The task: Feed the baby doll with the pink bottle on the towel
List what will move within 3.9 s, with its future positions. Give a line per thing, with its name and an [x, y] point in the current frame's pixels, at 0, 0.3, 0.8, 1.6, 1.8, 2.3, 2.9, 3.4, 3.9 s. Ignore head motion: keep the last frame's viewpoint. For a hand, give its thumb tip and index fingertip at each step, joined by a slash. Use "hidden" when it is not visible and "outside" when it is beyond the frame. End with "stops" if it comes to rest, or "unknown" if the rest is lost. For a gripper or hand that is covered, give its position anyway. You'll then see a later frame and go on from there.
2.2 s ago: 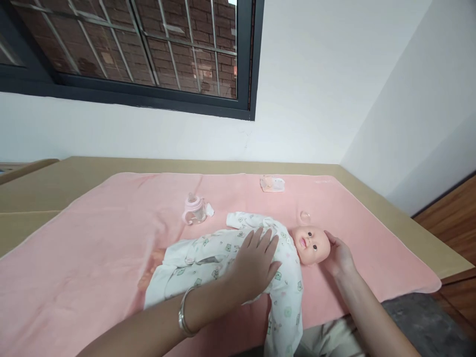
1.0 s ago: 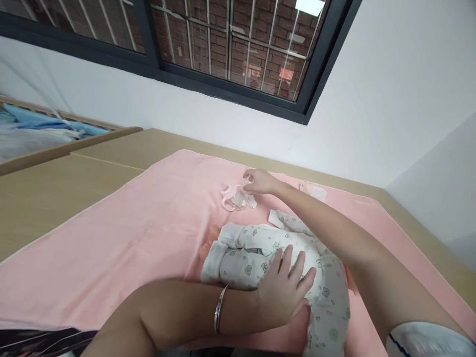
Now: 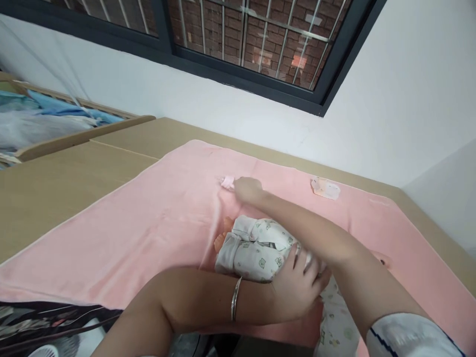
pink baby bottle with handles: [274, 186] [298, 182] [354, 215] stops
clear bottle cap: [378, 239] [378, 239] [378, 239] [378, 239] [383, 242] [366, 204] [362, 210] stops
left hand: [323, 294]/[331, 268] [325, 297]/[331, 267] [326, 296]/[328, 266] [325, 295]/[328, 266] [326, 295]/[328, 266] [326, 295]/[328, 266] [325, 297]/[328, 266] [325, 253]/[325, 236] [337, 244]/[329, 236]

